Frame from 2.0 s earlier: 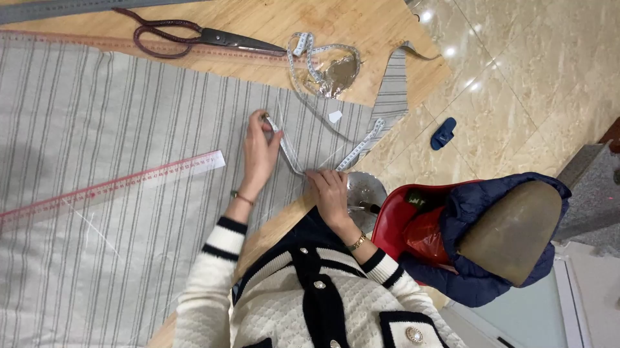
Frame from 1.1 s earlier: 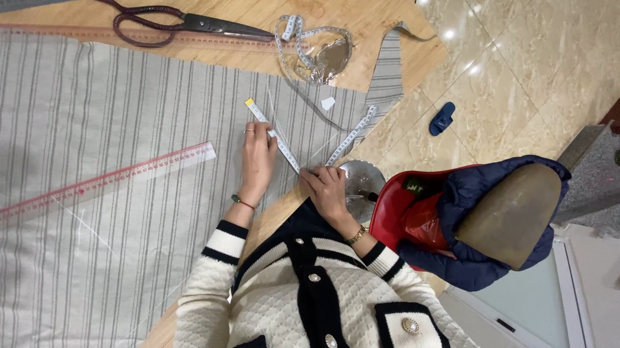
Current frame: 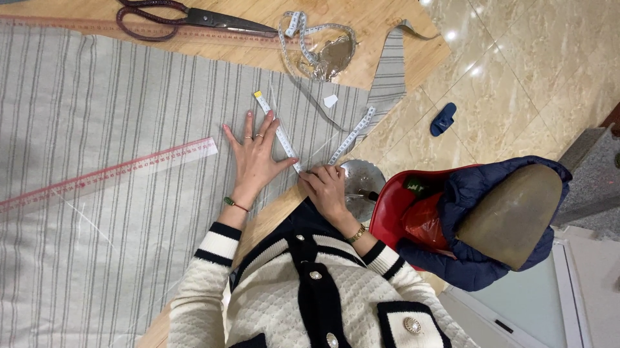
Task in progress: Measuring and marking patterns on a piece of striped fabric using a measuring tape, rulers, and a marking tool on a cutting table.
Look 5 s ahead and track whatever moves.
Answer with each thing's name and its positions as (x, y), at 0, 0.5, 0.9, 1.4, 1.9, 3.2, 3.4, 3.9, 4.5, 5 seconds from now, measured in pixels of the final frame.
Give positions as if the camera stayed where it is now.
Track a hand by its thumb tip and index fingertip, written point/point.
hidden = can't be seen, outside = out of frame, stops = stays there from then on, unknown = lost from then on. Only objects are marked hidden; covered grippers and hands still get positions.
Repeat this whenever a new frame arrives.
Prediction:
left hand: (296, 160)/(278, 119) (294, 159)/(277, 119) (296, 160)/(277, 113) (291, 154)/(295, 139) (296, 164)/(294, 162) (297, 160)/(299, 159) (297, 159)/(297, 159) (295, 159)/(294, 159) (296, 152)/(296, 154) (282, 129)/(282, 130)
right hand: (302, 178)/(301, 175) (303, 177)/(303, 174) (303, 177)/(304, 175) (303, 175)/(304, 173) (309, 172)/(310, 171) (305, 172)/(308, 170) (306, 170)/(309, 170) (305, 172)/(309, 175) (304, 165)/(305, 165) (304, 163)/(305, 165)

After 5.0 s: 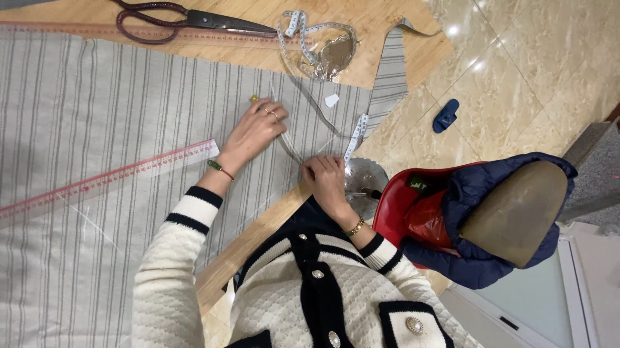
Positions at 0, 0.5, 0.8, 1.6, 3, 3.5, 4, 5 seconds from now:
white measuring tape: (349, 152) (350, 152) (349, 152) (349, 153) (349, 153) (350, 153) (352, 149) (344, 168)
white tailor's chalk: (331, 101) (331, 101) (331, 101) (331, 101) (331, 101) (331, 101) (331, 101) (277, 84)
left hand: (282, 131)/(282, 133) (271, 116)/(276, 107) (283, 116)/(274, 99) (275, 112)/(267, 96) (275, 107)/(263, 99) (278, 106)/(270, 96) stops
right hand: (305, 164)/(306, 167) (304, 166)/(306, 168) (304, 167)/(306, 169) (304, 168)/(307, 170) (305, 167)/(307, 171) (306, 167)/(308, 170) (302, 162)/(310, 162) (274, 84)/(272, 81)

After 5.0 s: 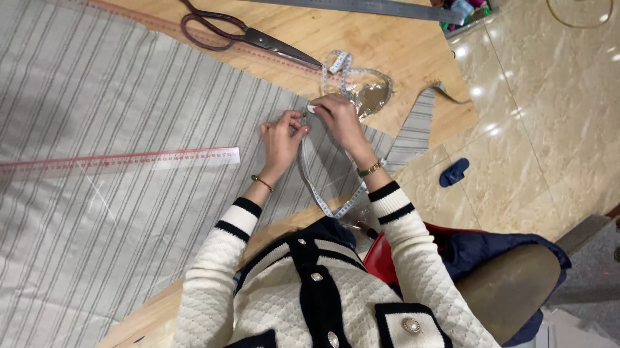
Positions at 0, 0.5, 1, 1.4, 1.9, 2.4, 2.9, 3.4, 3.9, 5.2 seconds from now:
white measuring tape: (353, 200) (352, 201) (353, 201) (355, 200) (352, 201) (334, 132) (352, 71) (355, 75) (355, 75) (346, 70)
white tailor's chalk: (312, 108) (302, 112) (302, 115) (305, 134) (310, 160) (327, 119) (304, 92) (304, 112) (320, 114) (341, 140)
clear ruler with red edge: (116, 163) (116, 163) (116, 163) (116, 163) (116, 163) (116, 163) (116, 163) (116, 163) (116, 163) (68, 189)
left hand: (308, 129)/(300, 118) (307, 131)/(301, 121) (309, 130)/(302, 121) (295, 127)/(297, 127) (294, 133)/(301, 118) (276, 202)/(265, 182) (287, 194)/(277, 177) (316, 139)/(306, 120) (315, 134)/(305, 117) (189, 191)/(187, 186)
right hand: (310, 108)/(308, 104) (304, 112)/(302, 110) (301, 112)/(303, 117) (304, 115)/(308, 120) (312, 158)/(312, 158) (332, 124)/(330, 122) (309, 96)/(309, 91) (304, 113)/(298, 113) (329, 121)/(325, 122) (318, 107)/(322, 99)

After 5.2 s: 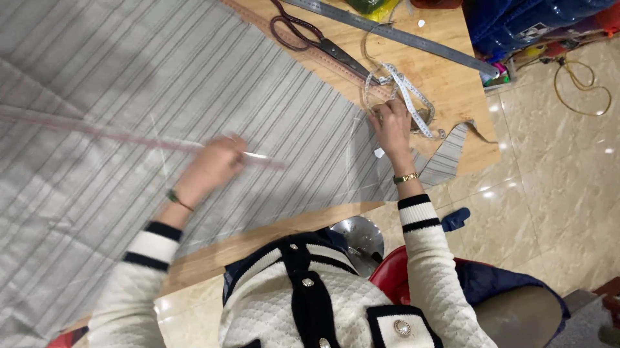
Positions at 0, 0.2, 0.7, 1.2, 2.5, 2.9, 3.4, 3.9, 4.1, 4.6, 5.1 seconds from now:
white measuring tape: (401, 91) (399, 89) (327, 128) (314, 122) (319, 83) (264, 59) (257, 62) (258, 69) (257, 69) (268, 76) (272, 78)
clear ruler with red edge: (136, 138) (163, 163) (186, 171) stops
grey striped fabric: (150, 116) (150, 116) (150, 116) (150, 116) (150, 116) (150, 116) (150, 116) (150, 116) (150, 116) (160, 140) (152, 132)
left hand: (242, 164)/(242, 160) (285, 212)/(288, 205) (334, 162)/(336, 140) (277, 138)/(288, 141) (126, 63)/(124, 64) outside outside outside outside outside outside
right hand: (370, 117)/(375, 111) (371, 113)/(377, 112) (321, 129)/(320, 126) (326, 98)/(325, 87) (460, 91)/(460, 93) (389, 125)/(389, 124) (368, 116)/(365, 115) (350, 118)/(348, 113) (352, 116)/(349, 112) (353, 115)/(352, 112) (353, 112)/(352, 107)

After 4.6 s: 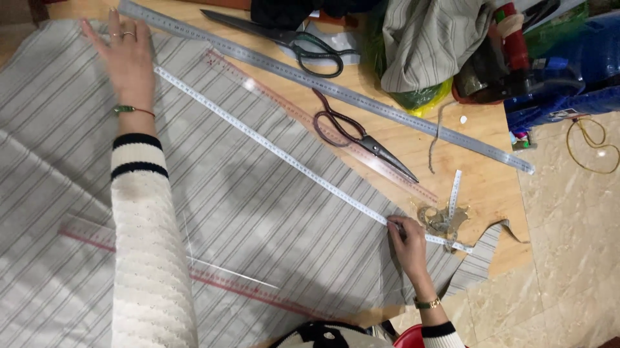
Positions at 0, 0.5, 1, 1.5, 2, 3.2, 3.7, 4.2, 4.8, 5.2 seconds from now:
clear ruler with red markings: (323, 128) (323, 128) (318, 123) (332, 123) (353, 108) (365, 107) stops
red-handled shears: (366, 142) (366, 142) (366, 140) (366, 141) (377, 116) (379, 124) stops
grey striped fabric: (179, 203) (174, 203) (174, 204) (174, 202) (176, 202) (174, 202) (170, 203) (166, 204) (170, 235) (170, 235)
left hand: (143, 58)/(139, 15) (133, 75)/(127, 68) (133, 63)/(134, 58) (164, 57)/(165, 67) (178, 82)/(171, 72) (12, 253)/outside unknown
right hand: (389, 224)/(388, 220) (389, 219)/(388, 213) (341, 149)/(336, 129) (345, 148)/(346, 132) (369, 119)/(367, 105) (361, 229)/(366, 208) (376, 262)/(383, 241) (375, 263)/(382, 242) (395, 250)/(405, 229) (405, 247)/(416, 226)

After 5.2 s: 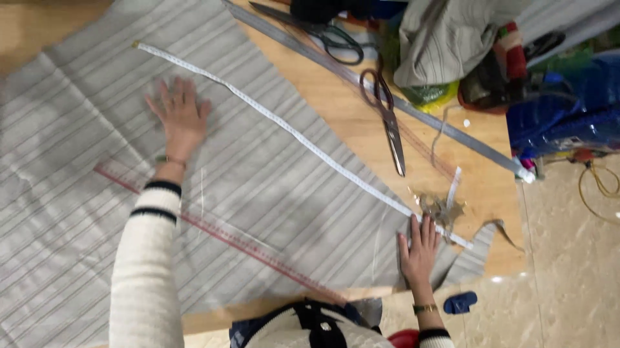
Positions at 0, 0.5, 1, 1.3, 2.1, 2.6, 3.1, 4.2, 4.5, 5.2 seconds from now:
white tailor's chalk: (410, 239) (410, 239) (410, 239) (410, 239) (410, 239) (410, 239) (410, 239) (423, 249) (409, 219) (402, 214)
grey striped fabric: (192, 169) (204, 160) (194, 156) (193, 166) (209, 154) stops
left hand: (207, 103)/(190, 80) (179, 7)/outside outside outside (219, 84)/(190, 63) (219, 65)/(200, 48) (344, 202)/(349, 174) (380, 242)/(388, 214) stops
right hand: (400, 235)/(413, 216) (400, 239)/(412, 220) (399, 234)/(412, 216) (399, 235)/(411, 218) (400, 230)/(412, 213) (399, 229)/(407, 216) (367, 223)/(373, 204) (412, 246)/(421, 244) (397, 216)/(405, 215) (391, 213)/(398, 214)

